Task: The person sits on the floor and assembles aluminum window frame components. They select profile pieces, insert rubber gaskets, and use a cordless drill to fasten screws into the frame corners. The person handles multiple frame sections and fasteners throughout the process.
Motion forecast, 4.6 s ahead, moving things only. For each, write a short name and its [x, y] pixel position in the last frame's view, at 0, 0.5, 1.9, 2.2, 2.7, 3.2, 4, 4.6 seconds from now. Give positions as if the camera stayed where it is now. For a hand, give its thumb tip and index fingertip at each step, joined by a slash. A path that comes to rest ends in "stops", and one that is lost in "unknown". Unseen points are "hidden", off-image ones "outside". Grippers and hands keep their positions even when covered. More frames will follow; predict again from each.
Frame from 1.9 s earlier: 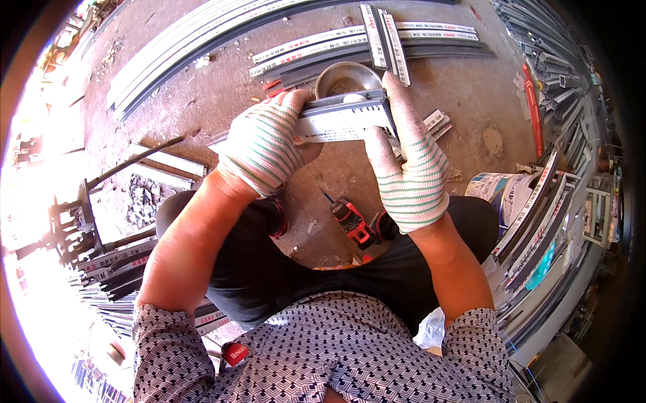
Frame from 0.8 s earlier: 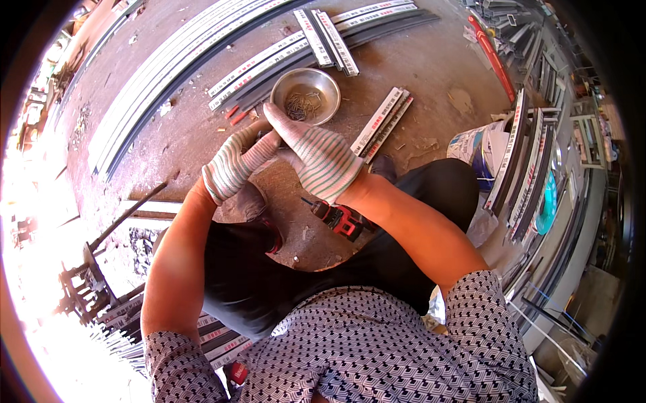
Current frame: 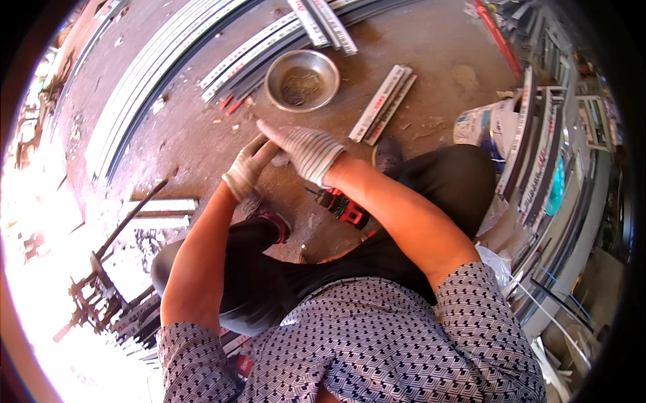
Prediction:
short aluminum frame profile with black end connector: [280, 157] [286, 157] [280, 156] [280, 159] [283, 155] [279, 158] [296, 156] [293, 150]
long aluminum frame profile with white printed film: hidden [535, 143] [531, 117] [537, 107] [380, 79] [327, 110] [335, 111] [340, 109]
left hand: [276, 146]/[282, 134] [276, 141]/[286, 138] [260, 143]/[272, 140] [265, 147]/[276, 143] [279, 155]/[285, 147] [279, 158]/[281, 150] [304, 157]/[291, 143] [289, 156]/[293, 135]
right hand: [272, 146]/[261, 128] [313, 142]/[311, 110] [515, 117]/[512, 119] [527, 103]/[520, 105] [375, 65]/[377, 74] [316, 100]/[320, 111] [322, 106]/[340, 116] [341, 92]/[340, 102]

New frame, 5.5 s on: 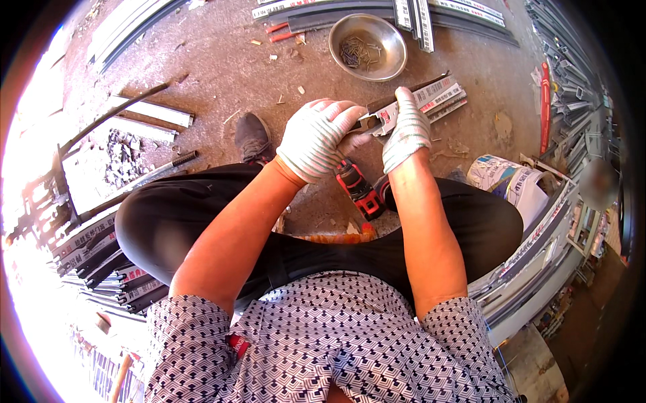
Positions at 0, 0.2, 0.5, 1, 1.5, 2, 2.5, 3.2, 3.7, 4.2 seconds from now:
long aluminum frame profile with white printed film: [412, 103] [412, 102] [411, 100] [423, 99] [428, 102] [430, 101] [430, 97] [434, 89] [437, 91] [440, 95]
left hand: [366, 140]/[364, 111] [361, 133]/[360, 108] [361, 129]/[361, 104] [358, 130]/[360, 97] [358, 126]/[360, 97] [358, 125]/[361, 96] [358, 127]/[364, 97] [358, 127]/[362, 94] [359, 126]/[362, 88] [362, 128]/[363, 87]
right hand: [404, 85]/[401, 94] [404, 83]/[401, 93] [403, 81]/[398, 94] [411, 83]/[411, 97] [415, 87]/[416, 101] [416, 85]/[418, 101] [415, 82]/[421, 99] [414, 75]/[425, 90] [415, 76]/[426, 91] [420, 81]/[436, 97]

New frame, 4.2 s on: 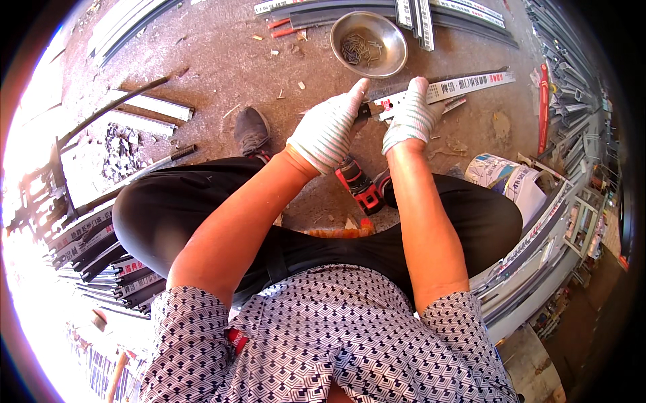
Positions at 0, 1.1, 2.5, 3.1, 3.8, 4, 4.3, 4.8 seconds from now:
short aluminum frame profile with black end connector: [362, 112] [350, 116] [282, 93] [296, 82] [295, 87] [294, 88] [288, 92] [291, 84]
long aluminum frame profile with white printed film: [440, 91] [433, 94] [386, 88] [361, 77] [357, 81] stops
left hand: [362, 121]/[365, 81] [361, 127]/[357, 78] [330, 111]/[337, 88] [321, 88]/[318, 73] [317, 99]/[318, 77] [314, 100]/[316, 78] [306, 102]/[308, 81] [323, 104]/[315, 74]
right hand: [421, 77]/[436, 94] [411, 82]/[423, 96] [369, 75]/[365, 85] [361, 80]/[375, 49] [344, 91]/[338, 70] [343, 91]/[337, 70] [339, 93]/[333, 73] [339, 93]/[333, 75]

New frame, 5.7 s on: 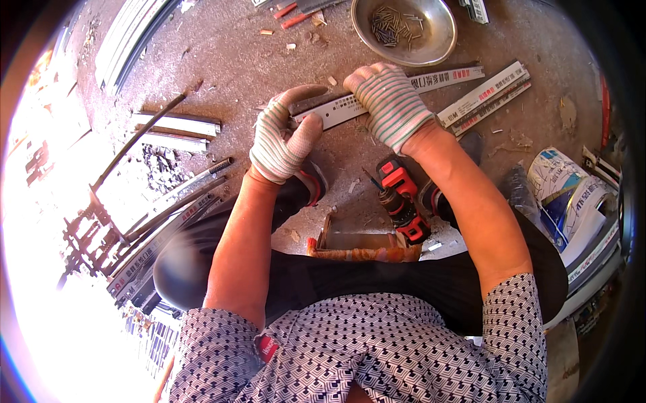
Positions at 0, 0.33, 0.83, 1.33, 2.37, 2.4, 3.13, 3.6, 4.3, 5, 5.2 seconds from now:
short aluminum frame profile with black end connector: [264, 109] [264, 106] [268, 101] [271, 88] [277, 77] [276, 78] [268, 88] [288, 113] [271, 118] [256, 123] [255, 123]
long aluminum frame profile with white printed film: [384, 93] [386, 93] [388, 93] [379, 92] [371, 92] [370, 93] [364, 93] [372, 90] [380, 89] [374, 88] [372, 88]
small bluish metal screw: hidden hidden hidden hidden hidden hidden hidden [435, 55] [427, 117] [370, 163] [371, 163]
left hand: [318, 119]/[317, 93] [314, 123]/[313, 98] [313, 126]/[314, 101] [313, 125]/[315, 99] [315, 119]/[313, 97] [314, 119]/[312, 97] [312, 119]/[314, 95] [317, 108]/[318, 87] [322, 103]/[322, 86] [327, 100]/[325, 82] [330, 100]/[326, 82]
right hand: [362, 96]/[349, 86] [362, 101]/[349, 88] [344, 119]/[341, 80] [416, 29]/[423, 29] [388, 30]/[387, 19] [386, 30]/[385, 19] [392, 19]/[398, 14] [433, 63]/[437, 49] [426, 129]/[419, 110] [366, 153]/[364, 149] [363, 153]/[361, 150]

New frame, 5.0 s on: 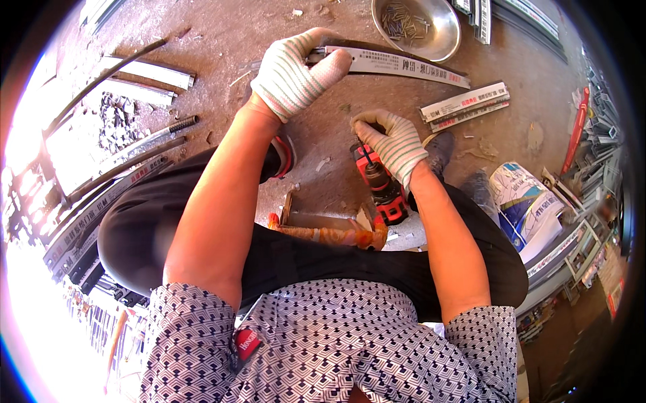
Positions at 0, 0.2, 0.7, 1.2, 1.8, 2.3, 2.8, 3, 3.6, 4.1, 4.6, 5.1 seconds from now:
short aluminum frame profile with black end connector: [258, 66] [257, 66] [256, 68] [257, 66] hidden hidden hidden hidden [278, 49] [276, 50] [277, 50] [272, 57]
long aluminum frame profile with white printed film: [394, 62] [393, 62] [392, 62] [393, 61] [398, 63] [398, 67] [399, 69] [397, 70] [395, 73] stops
red and black cordless drill: [381, 185] [381, 185] [381, 185] [381, 185] [381, 185] [381, 182] [469, 199] hidden hidden hidden hidden hidden
small bluish metal screw: [358, 138] [358, 138] [356, 139] [354, 129] [348, 129] [328, 116] [361, 122] hidden hidden hidden hidden hidden
left hand: [348, 59]/[341, 46] [352, 60]/[343, 46] [353, 59]/[343, 44] [350, 58]/[343, 45] [342, 58]/[338, 45] [338, 61]/[336, 49] [335, 65]/[334, 53] [326, 70]/[330, 54] [334, 77]/[331, 60] [334, 81]/[332, 63] [339, 81]/[335, 64] [347, 90]/[341, 67]
right hand: [357, 127]/[353, 124] [353, 126]/[349, 124] [351, 130]/[347, 127] [357, 140]/[352, 124] [399, 199]/[387, 171] [378, 162]/[372, 168] [449, 215]/[450, 199] unknown

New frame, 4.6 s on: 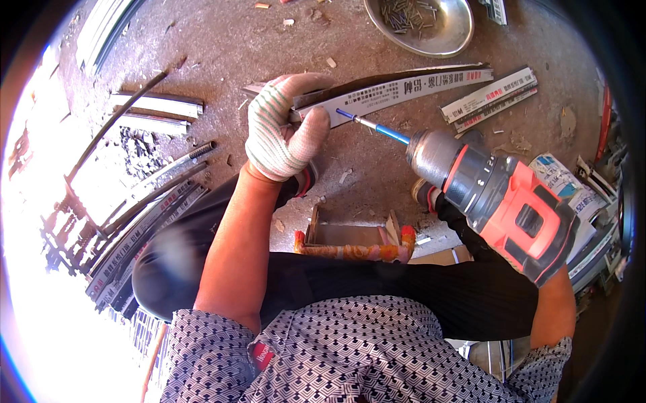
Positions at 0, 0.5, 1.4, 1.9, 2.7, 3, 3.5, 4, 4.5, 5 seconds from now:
short aluminum frame profile with black end connector: [255, 90] [252, 98] [256, 94] [252, 94] [253, 94] [253, 94] [292, 106] [290, 99] [278, 86] [246, 69]
long aluminum frame profile with white printed film: [392, 92] [390, 98] [389, 99] [386, 98] [386, 100] [388, 98] [398, 105] [400, 104] [402, 101] [380, 85]
red and black cordless drill: hidden hidden [502, 228] [502, 225] [490, 217] [480, 212] [476, 201] [460, 226] [442, 249] [437, 245]
left hand: [328, 115]/[326, 88] [338, 124]/[332, 93] [338, 129]/[335, 98] [337, 127]/[335, 96] [341, 126]/[337, 97] [340, 125]/[336, 98] [268, 92]/[263, 82] [282, 83]/[291, 85] [271, 69]/[278, 71] [242, 50]/[254, 53]

